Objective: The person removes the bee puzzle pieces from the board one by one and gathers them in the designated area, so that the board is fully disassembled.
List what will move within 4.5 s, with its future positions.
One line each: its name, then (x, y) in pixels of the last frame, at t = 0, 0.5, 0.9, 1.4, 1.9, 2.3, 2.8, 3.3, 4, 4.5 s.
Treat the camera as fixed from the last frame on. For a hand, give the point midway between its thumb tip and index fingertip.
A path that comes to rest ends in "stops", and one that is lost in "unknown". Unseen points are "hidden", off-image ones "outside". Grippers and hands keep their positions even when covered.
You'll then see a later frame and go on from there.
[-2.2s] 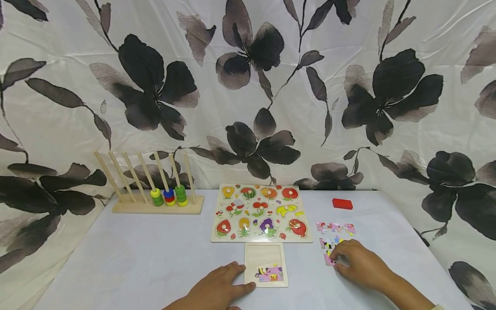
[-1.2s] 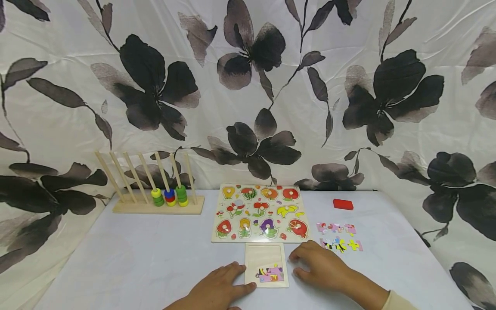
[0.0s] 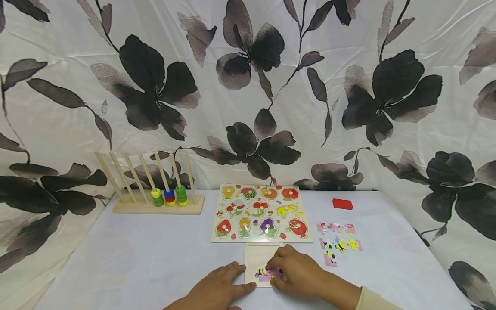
pink jigsaw piece with bee stripes: (264, 275) (265, 274) (265, 275) (264, 275) (262, 277) (266, 275) (284, 268) (303, 260) (323, 255) (335, 255)
right hand: (262, 274) (262, 275) (263, 275) (263, 275) (258, 279) (263, 276) (279, 268) (298, 261) (318, 256) (330, 256)

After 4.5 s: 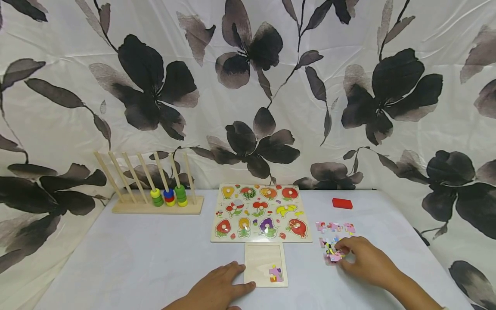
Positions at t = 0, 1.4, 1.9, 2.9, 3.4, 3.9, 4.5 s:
pink jigsaw piece with bee stripes: (335, 255) (345, 259) stops
pink corner jigsaw piece with orange patch: (276, 275) (276, 275) (276, 275) (276, 275) (276, 274) (277, 276) (288, 273)
right hand: (329, 255) (338, 261) (324, 259) (278, 270) (267, 274) (268, 278) (279, 274)

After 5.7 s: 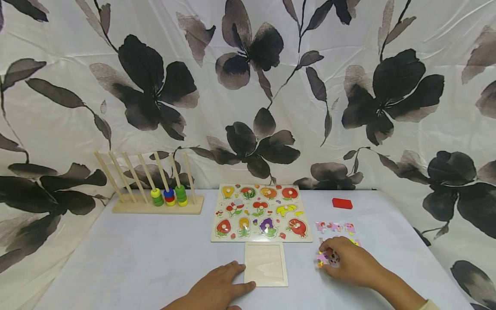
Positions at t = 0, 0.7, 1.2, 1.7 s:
pink corner jigsaw piece with orange patch: (323, 258) (342, 256) (353, 259) hidden
right hand: (313, 261) (332, 258) (343, 259) unknown

